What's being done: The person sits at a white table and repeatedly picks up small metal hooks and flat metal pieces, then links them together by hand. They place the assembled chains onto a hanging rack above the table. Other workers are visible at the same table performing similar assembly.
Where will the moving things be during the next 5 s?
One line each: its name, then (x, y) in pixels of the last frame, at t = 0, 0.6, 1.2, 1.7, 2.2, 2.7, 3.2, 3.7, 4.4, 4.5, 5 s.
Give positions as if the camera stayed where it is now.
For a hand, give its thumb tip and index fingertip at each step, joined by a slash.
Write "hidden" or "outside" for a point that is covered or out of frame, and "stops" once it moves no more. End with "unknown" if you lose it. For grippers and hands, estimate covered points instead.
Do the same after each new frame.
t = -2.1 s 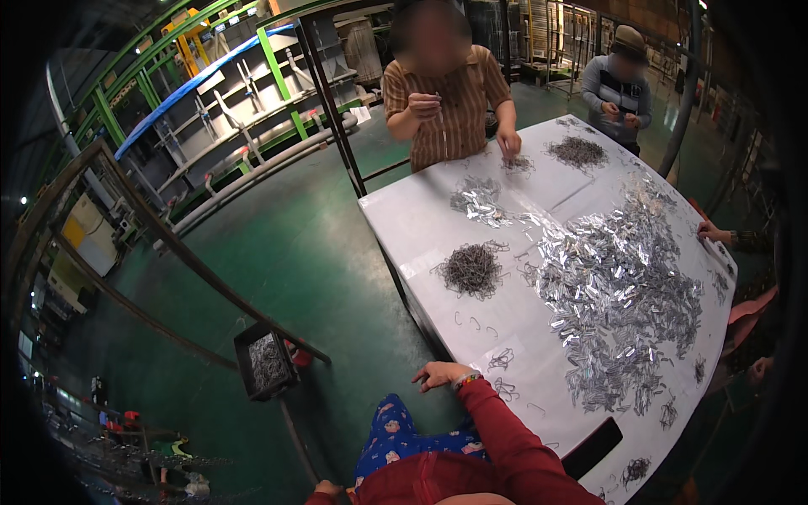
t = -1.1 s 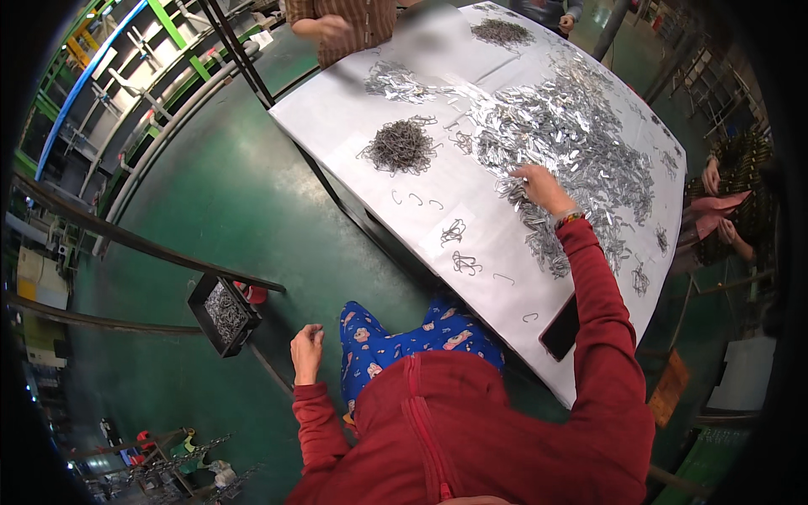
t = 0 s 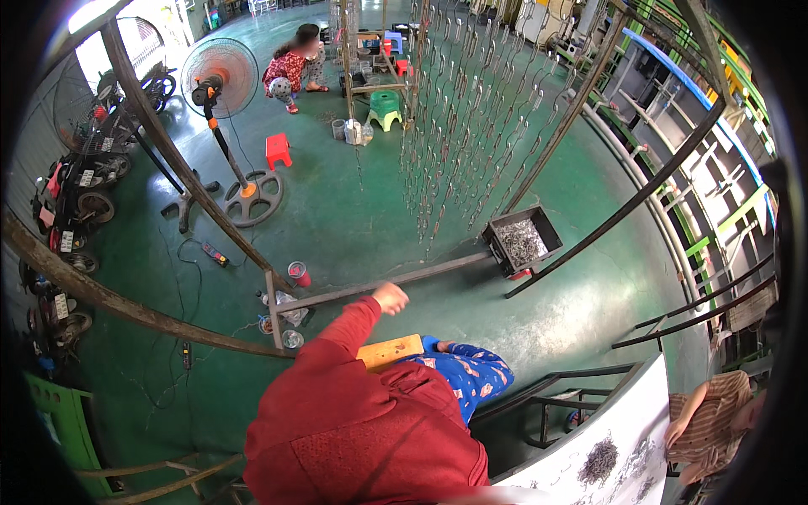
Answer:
chain of metal hooks and flat pieces: hidden hidden hidden outside (519, 503) (539, 496) (550, 472) (535, 448) (553, 458) (555, 459) (549, 452)
left hand: (405, 302)/(407, 301) (366, 290)/(363, 283) (574, 449)/(578, 448) (583, 459)/(583, 459) (583, 469)/(580, 468) (542, 493)/(545, 492) (555, 466)/(559, 466) (541, 445)/(540, 445) (546, 456)/(549, 454) (548, 455)/(552, 455) (549, 444)/(556, 444)
right hand: outside (614, 482)/(618, 474) (486, 442)/(491, 431) outside outside/(522, 504) (530, 496)/(538, 495) (537, 474)/(553, 476) outside (555, 463)/(564, 459) (556, 464)/(566, 462) (550, 458)/(556, 459)

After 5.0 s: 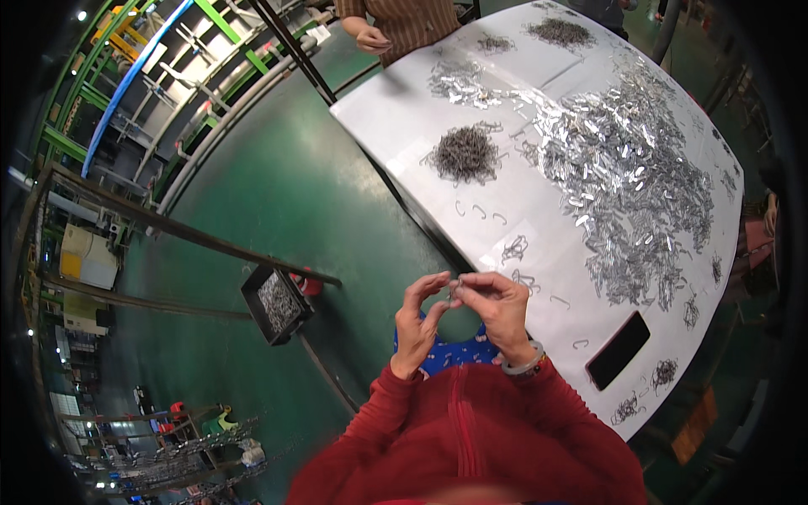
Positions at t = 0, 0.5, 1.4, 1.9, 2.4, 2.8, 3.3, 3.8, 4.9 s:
chain of metal hooks and flat pieces: (452, 290) (464, 305) (450, 282) (449, 283) (429, 291) (422, 288) (465, 293) (472, 298) (465, 323)
left hand: (442, 291)/(440, 280) (438, 185)/(439, 182) (446, 280)/(445, 272) (447, 283)/(446, 280) (421, 282)/(419, 279) (412, 287)/(414, 283) (457, 296)/(456, 292) (458, 303)/(458, 299) (478, 185)/(478, 184)
right hand: (458, 290)/(459, 277) (465, 307)/(462, 299) (457, 289)/(451, 280) (454, 292)/(449, 277) (586, 190)/(586, 178) (589, 196)/(588, 191) (478, 277)/(475, 266) (479, 295)/(481, 286) (473, 328)/(468, 319)

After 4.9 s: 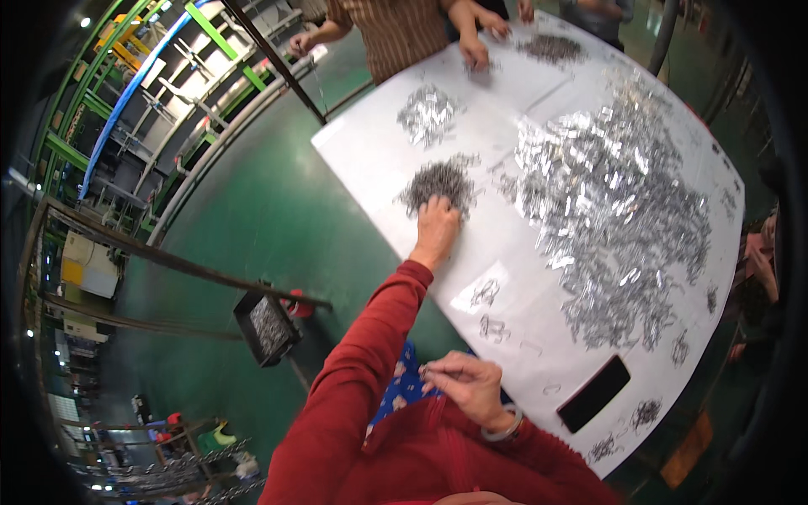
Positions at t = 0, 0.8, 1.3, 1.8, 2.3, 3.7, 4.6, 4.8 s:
chain of metal hooks and flat pieces: (423, 371) (420, 380) (415, 377) (429, 364) (429, 354) (433, 339) (422, 349) (417, 353)
left hand: (455, 220)/(455, 219) (458, 204)/(460, 194) (433, 177)/(431, 171) (446, 274)/(447, 274) (422, 347)/(424, 343) (428, 347)/(428, 341) (411, 341)/(407, 324) (433, 248)/(436, 241)
right hand: (431, 376)/(426, 368) (426, 382)/(421, 375) (422, 381)/(417, 373) (435, 364)/(431, 357) (438, 353)/(436, 341) (460, 329)/(454, 313) (427, 352)/(425, 344) (424, 357)/(421, 351)

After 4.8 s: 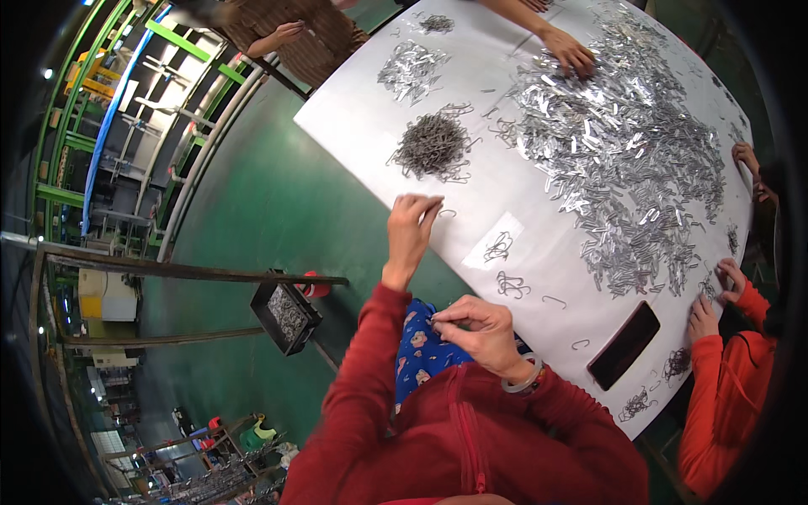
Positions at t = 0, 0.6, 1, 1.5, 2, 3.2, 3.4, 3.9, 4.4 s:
chain of metal hooks and flat pieces: (432, 323) (435, 336) (427, 317) (429, 312) (440, 310) (435, 318) (437, 319) (426, 348) (416, 348)
left hand: (436, 207)/(438, 200) (428, 223)/(424, 217) (421, 319)/(419, 314) (424, 314)/(423, 311) (413, 312)/(414, 309) (433, 319)/(431, 315) (432, 322)/(430, 317) (449, 198)/(446, 192) (442, 168)/(437, 165)
right hand: (440, 326)/(435, 320) (437, 334)/(432, 327) (434, 325)/(432, 313) (440, 319)/(432, 308) (567, 217)/(565, 205) (441, 314)/(437, 301) (439, 320)/(436, 311) (437, 356)/(431, 346) (426, 354)/(417, 346)

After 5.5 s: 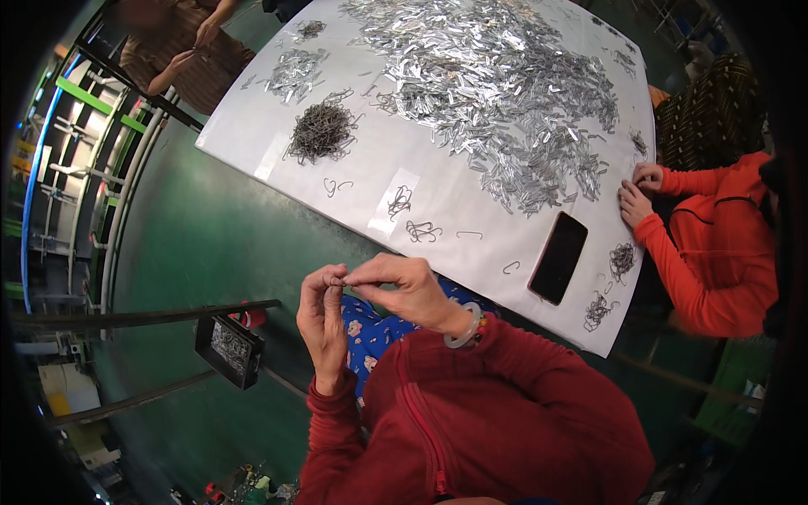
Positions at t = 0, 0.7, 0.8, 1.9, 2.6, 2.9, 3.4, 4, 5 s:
chain of metal hooks and flat pieces: (345, 280) (374, 290) (369, 282) (334, 271) (341, 288) (326, 286) (325, 282) (350, 269) (342, 281)
left hand: (338, 282)/(337, 278) (364, 292)/(364, 288) (362, 288)/(362, 284) (279, 186)/(278, 181) (285, 180)/(284, 178) (318, 289)/(313, 282) (330, 289)/(326, 285) (318, 279)/(317, 273) (340, 286)/(340, 284)
right hand: (360, 291)/(349, 280) (442, 191)/(437, 186) (425, 202)/(419, 194) (341, 272)/(333, 265) (344, 288)/(335, 281) (338, 288)/(330, 280) (340, 285)/(329, 276) (411, 221)/(403, 207) (344, 268)/(331, 254)

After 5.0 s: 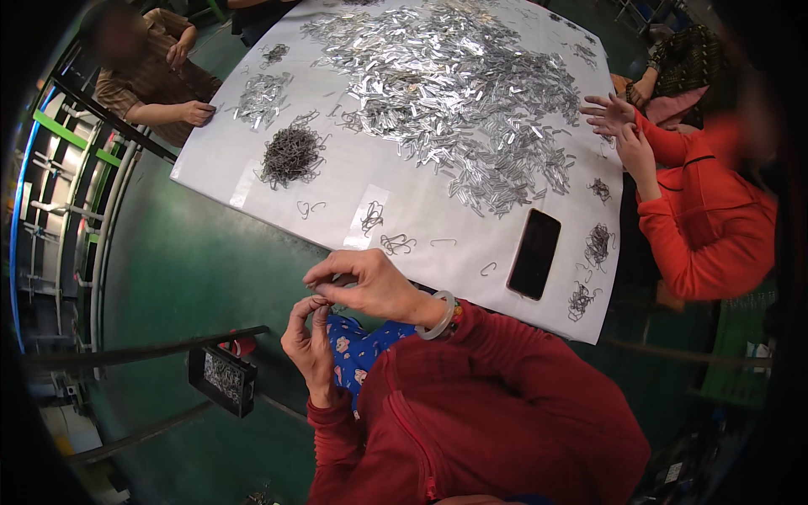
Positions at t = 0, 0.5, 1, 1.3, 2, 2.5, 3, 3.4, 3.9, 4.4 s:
chain of metal hooks and flat pieces: (323, 300) (329, 294) (329, 306) (329, 301) (337, 310) (335, 306) (322, 304) (354, 302) (333, 312) (347, 295)
left hand: (322, 305)/(322, 303) (340, 310)/(336, 305) (301, 191)/(302, 186) (309, 165)/(308, 167) (281, 167)/(278, 167) (312, 303)/(311, 301) (317, 305)/(316, 302) (316, 311)/(316, 310) (322, 312)/(323, 307) (346, 304)/(344, 300)
right hand: (323, 287)/(309, 275) (333, 290)/(322, 279) (341, 308)/(328, 301) (341, 305)/(328, 296) (344, 308)/(333, 303) (347, 308)/(336, 300) (343, 310)/(329, 300) (454, 202)/(445, 197) (423, 210)/(417, 203) (353, 293)/(341, 283)

